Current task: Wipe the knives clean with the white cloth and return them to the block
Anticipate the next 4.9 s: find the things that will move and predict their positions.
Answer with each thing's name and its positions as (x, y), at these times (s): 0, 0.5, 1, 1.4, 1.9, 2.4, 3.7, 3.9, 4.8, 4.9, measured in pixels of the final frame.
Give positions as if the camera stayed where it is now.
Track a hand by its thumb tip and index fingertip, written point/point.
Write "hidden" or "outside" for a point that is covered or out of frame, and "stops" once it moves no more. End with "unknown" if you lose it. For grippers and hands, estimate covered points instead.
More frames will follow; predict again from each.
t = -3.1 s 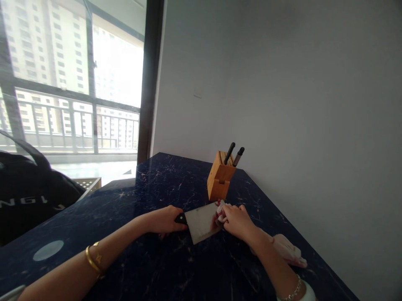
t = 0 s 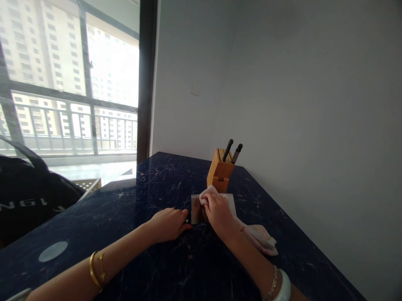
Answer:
steel cleaver with black handle: (199, 210) (201, 209) (201, 208) (201, 207) (199, 208) (199, 209) (211, 200) (218, 202) (210, 200) (210, 200)
white cloth with red pattern: (254, 235) (259, 239) (273, 247) (265, 242) (259, 238) (255, 235) (249, 239) (248, 236) (249, 240) (249, 240)
right hand: (209, 202)/(205, 200) (211, 203)/(208, 199) (222, 210)/(218, 207) (218, 212)/(214, 209) (211, 212)/(208, 210) (210, 205)/(203, 200) (202, 215)/(194, 213) (202, 208)/(194, 201) (199, 216)/(195, 218) (199, 216)/(195, 219)

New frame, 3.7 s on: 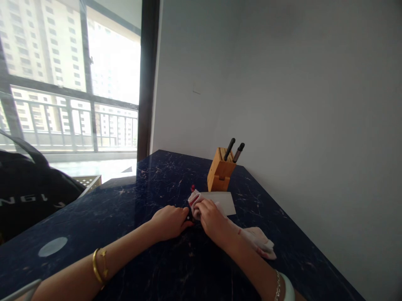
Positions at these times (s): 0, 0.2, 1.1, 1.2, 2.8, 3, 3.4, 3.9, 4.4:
steel cleaver with black handle: (212, 199) (219, 201) (212, 199) (211, 198) (193, 204) (182, 194) (170, 158) (158, 194) (177, 188)
white cloth with red pattern: (251, 237) (250, 235) (251, 239) (252, 239) hidden hidden (271, 249) stops
left hand: (193, 222)/(185, 218) (194, 222)/(184, 219) (193, 222)/(186, 218) (193, 222)/(186, 217) (179, 221)/(171, 213) (167, 208)/(159, 210) (171, 176)/(169, 186) (193, 200)/(199, 198) (185, 191)/(184, 211)
right hand: (203, 213)/(195, 211) (203, 206)/(195, 199) (200, 214)/(196, 216) (200, 214)/(196, 217) unknown

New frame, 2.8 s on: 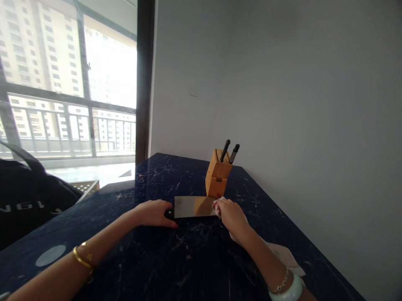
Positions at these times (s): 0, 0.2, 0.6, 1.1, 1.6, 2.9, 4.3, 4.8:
steel cleaver with black handle: (190, 207) (178, 197) (165, 161) (154, 198) (173, 191) (176, 202) (177, 198) (179, 199)
white cloth with red pattern: hidden hidden (267, 249) (267, 249) (267, 249) (252, 237) (265, 244) (263, 244)
left hand: (176, 224)/(168, 216) (164, 212)/(155, 213) (167, 179)/(165, 189) (189, 202)/(195, 201) (181, 194)/(180, 214) (189, 206)/(189, 221) (189, 205)/(189, 221) (190, 206)/(192, 221)

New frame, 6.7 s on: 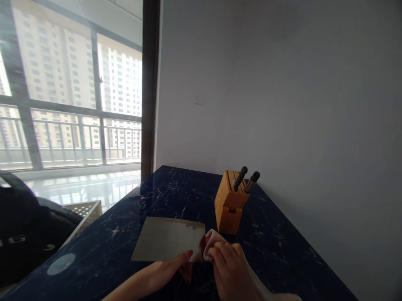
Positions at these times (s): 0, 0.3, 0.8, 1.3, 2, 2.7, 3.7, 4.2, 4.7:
steel cleaver with black handle: (181, 240) (185, 240) (184, 238) (182, 234) (185, 248) (183, 243) (182, 243) (183, 238) (185, 240)
white cloth with red pattern: (252, 277) (259, 281) (265, 278) (269, 269) (262, 288) (236, 240) (258, 255) (258, 254) (262, 267)
left hand: (190, 248)/(194, 279) (193, 246)/(199, 277) (194, 242)/(200, 275) (192, 240)/(197, 265) (195, 257)/(196, 280) (193, 249)/(192, 280) (193, 250)/(189, 279) (192, 244)/(194, 274) unknown
right hand: (218, 261)/(208, 256) (220, 261)/(212, 255) (227, 259)/(218, 254) (239, 252)/(227, 242) (218, 261)/(211, 260) (239, 248)/(232, 242) (238, 254)/(228, 239) (226, 253)/(221, 240) (222, 254)/(218, 247)

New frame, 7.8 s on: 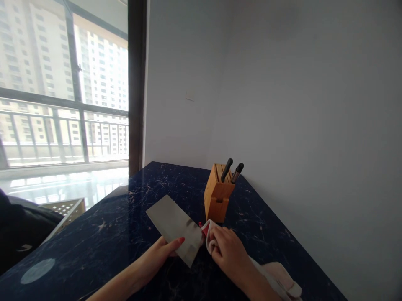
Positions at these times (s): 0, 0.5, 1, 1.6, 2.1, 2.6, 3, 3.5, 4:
steel cleaver with black handle: (182, 234) (173, 226) (171, 215) (238, 153) (238, 142) (220, 158) (218, 167) stops
white cloth with red pattern: (264, 272) (270, 274) (233, 263) stops
left hand: (184, 235)/(192, 231) (173, 226)/(176, 224) (167, 218)/(173, 211) (172, 222)/(188, 239) (175, 225)/(186, 242) (180, 233)/(183, 239) (182, 241)/(187, 240) (180, 249)/(187, 248) (180, 245)/(186, 246)
right hand: (219, 242)/(212, 242) (224, 251)/(217, 250) (211, 231)/(205, 223) (278, 116)/(270, 120) (259, 101)/(255, 109) (219, 140)/(225, 143) (228, 142)/(234, 134) (230, 236)/(221, 235) (234, 241)/(226, 232)

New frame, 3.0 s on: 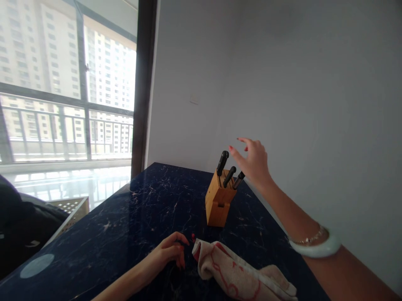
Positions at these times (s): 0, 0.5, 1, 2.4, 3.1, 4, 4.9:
white cloth with red pattern: (236, 272) (236, 272) (236, 272) (226, 276) (228, 279) (228, 280) (225, 279)
left hand: (184, 245)/(188, 244) (181, 253)/(188, 252) (182, 250)/(187, 250) (184, 255)/(190, 252) (183, 254)/(189, 253) (183, 254)/(189, 252) (185, 258)/(189, 255)
right hand: (231, 151)/(237, 143) (230, 243)/(222, 242) (234, 248)/(226, 238) (218, 262)/(214, 263) (219, 259)/(213, 262) (218, 260)/(214, 262) (217, 263)/(213, 262)

